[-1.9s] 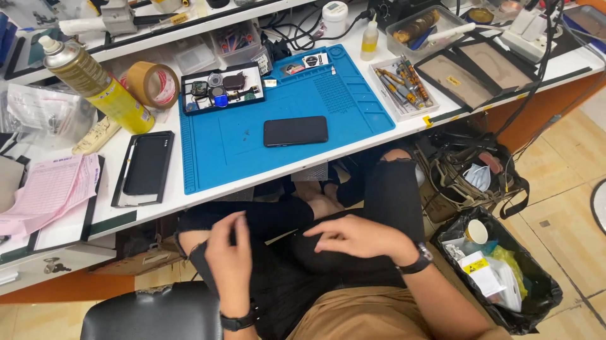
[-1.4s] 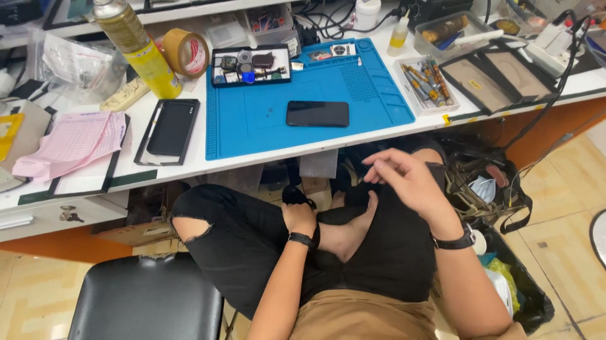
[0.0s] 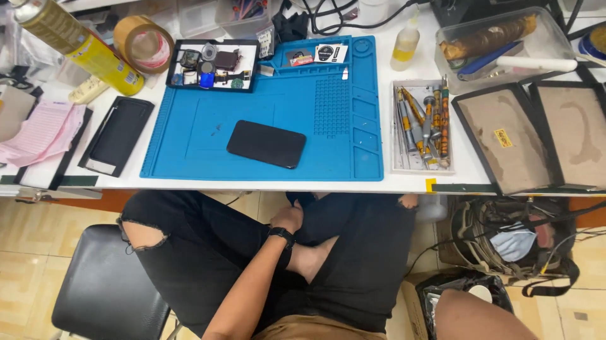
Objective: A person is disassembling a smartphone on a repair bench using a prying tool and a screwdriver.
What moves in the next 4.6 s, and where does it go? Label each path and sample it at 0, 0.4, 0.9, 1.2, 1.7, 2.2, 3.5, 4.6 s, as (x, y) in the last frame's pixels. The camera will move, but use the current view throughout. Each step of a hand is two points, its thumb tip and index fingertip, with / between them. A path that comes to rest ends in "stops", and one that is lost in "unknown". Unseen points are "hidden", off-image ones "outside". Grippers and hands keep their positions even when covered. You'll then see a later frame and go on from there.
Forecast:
black smartphone: (266, 144) (266, 144) (266, 144) (251, 136) (282, 109) (273, 138) (276, 145) (274, 145)
left hand: (297, 204)/(293, 217) (294, 204)/(292, 224) (288, 219)/(288, 212) (180, 184)/(200, 167) (255, 125)/(256, 46) (253, 138)/(258, 88) (247, 143)/(240, 100) (247, 141)/(236, 103)

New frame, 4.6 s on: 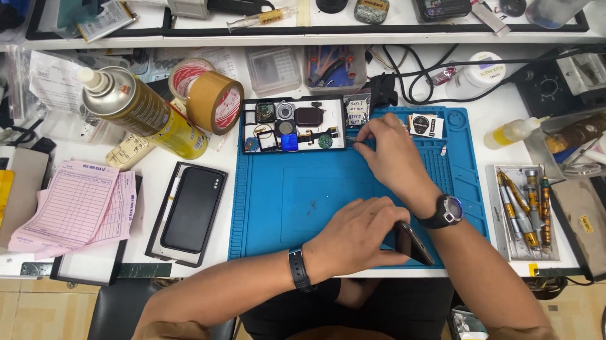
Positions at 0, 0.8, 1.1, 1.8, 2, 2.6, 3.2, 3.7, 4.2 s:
black smartphone: (413, 243) (371, 177) (365, 181) (359, 185) (359, 186) (360, 188) (359, 188) (370, 201) (368, 216)
thin metal prying blade: hidden (401, 151) (381, 171) (366, 188) (366, 188) (368, 188) (370, 190) (378, 196) (376, 216)
left hand: (407, 254)/(405, 220) (395, 198)/(356, 162) (386, 193)/(354, 170) (381, 195)/(360, 175) (381, 195)/(357, 177) (378, 200)/(361, 180) (378, 196)/(359, 183) (385, 209)/(367, 193) (391, 223)/(363, 202)
right hand: (361, 146)/(361, 138) (409, 157)/(412, 155) (396, 163)/(393, 152) (370, 178)/(367, 179) (371, 177)/(368, 178) (377, 188)/(370, 186) (371, 185)/(371, 186) (383, 196)/(381, 192) (389, 221)/(381, 216)

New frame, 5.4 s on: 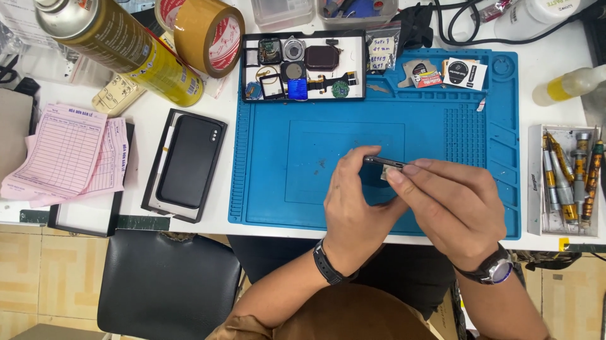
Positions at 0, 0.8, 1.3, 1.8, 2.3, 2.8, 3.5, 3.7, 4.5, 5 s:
black smartphone: (383, 168) (379, 174) (379, 182) (397, 183) (413, 195) (423, 179) (419, 176) (410, 184) (397, 174) (394, 172)
thin metal prying blade: (390, 172) (388, 174) (386, 181) (408, 186) (442, 205) (480, 183) (435, 165) (421, 146) (379, 89) (379, 89)
left hand: (406, 177)/(373, 151) (409, 189)/(359, 177) (406, 193)/(369, 187) (424, 199)/(380, 182) (418, 202)/(384, 188) (399, 194)/(378, 172) (441, 198)/(405, 167) (433, 193)/(397, 175) (425, 185)/(420, 178) (423, 184)/(415, 174)
right hand: (398, 184)/(396, 176) (396, 177)/(393, 170) (397, 187)/(396, 178) (419, 190)/(423, 178) (442, 203)/(456, 200) (481, 180)/(499, 176) (452, 169)/(457, 158) (442, 107)/(442, 97) (433, 176)/(421, 179) (474, 172)/(476, 194)

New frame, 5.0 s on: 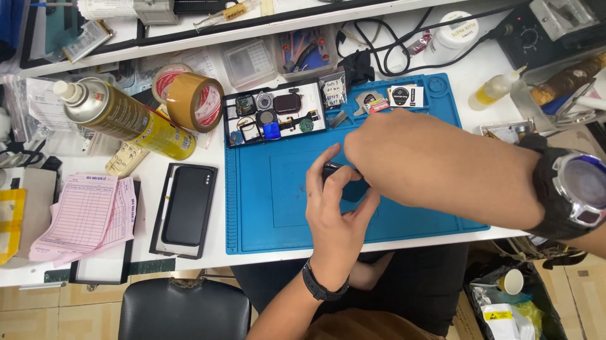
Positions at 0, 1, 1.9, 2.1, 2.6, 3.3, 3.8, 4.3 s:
black smartphone: (343, 178) (355, 176) (348, 184) (357, 178) (398, 191) (347, 194) (342, 195) (344, 198)
left hand: (372, 185)/(357, 176) (373, 188)/(372, 179) (386, 188)/(370, 186) (382, 193)/(349, 182) (378, 208)/(376, 160) (328, 205)/(319, 162) (319, 200)/(315, 162) (327, 203)/(319, 164)
right hand: (403, 167)/(402, 182) (388, 189)/(377, 170) (377, 206)/(371, 196) (394, 205)/(388, 170) (416, 227)/(407, 172) (349, 234)/(366, 188) (346, 234)/(359, 191) (347, 236)/(361, 193)

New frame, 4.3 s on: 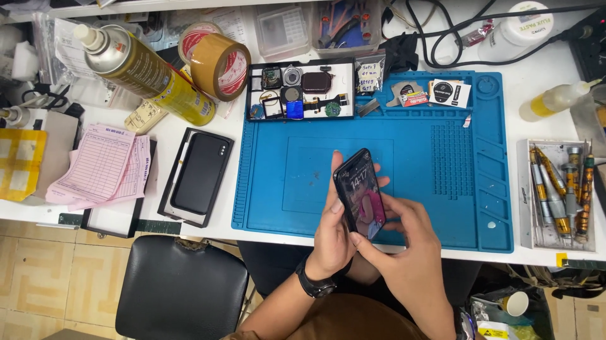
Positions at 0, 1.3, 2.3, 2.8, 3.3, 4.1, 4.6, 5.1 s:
left hand: (341, 198)/(339, 154) (330, 183)/(346, 148) (323, 180)/(343, 153) (331, 184)/(345, 151) (337, 198)/(341, 158) stops
right hand: (356, 235)/(378, 193) outside/(476, 287) (393, 232)/(385, 183) (355, 235)/(351, 176) (350, 241)/(385, 188) (357, 236)/(369, 190) (357, 235)/(366, 190) (368, 235)/(371, 197)

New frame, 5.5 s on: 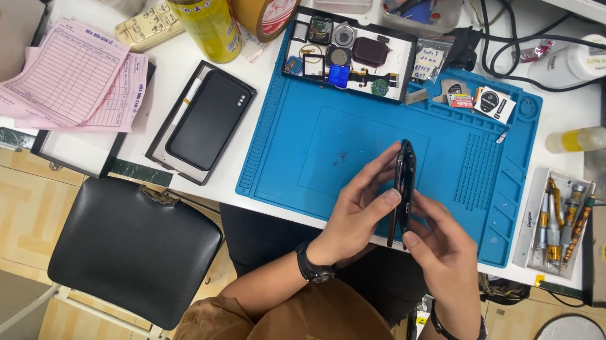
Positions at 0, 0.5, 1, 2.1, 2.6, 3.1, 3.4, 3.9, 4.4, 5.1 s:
black smartphone: (402, 193) (403, 195) (406, 195) (415, 192) (420, 197) (418, 195) (423, 192) (425, 186) (427, 186) (420, 183)
left hand: (396, 195)/(396, 147) (395, 203)/(391, 156) (395, 207)/(387, 151) (387, 197)/(386, 149) (408, 225)/(379, 133) (394, 216)/(397, 140) (392, 219)/(404, 153) (398, 211)/(410, 156) (388, 207)/(425, 158) (376, 205)/(421, 154)
right hand: (407, 235)/(416, 194) (408, 241)/(418, 199) (410, 240)/(419, 200) (444, 232)/(432, 200) (482, 197)/(449, 182) (468, 184)/(435, 170) (466, 181)/(435, 170) (464, 176)/(437, 162) (456, 175)/(436, 160) (581, 194)/(548, 200)

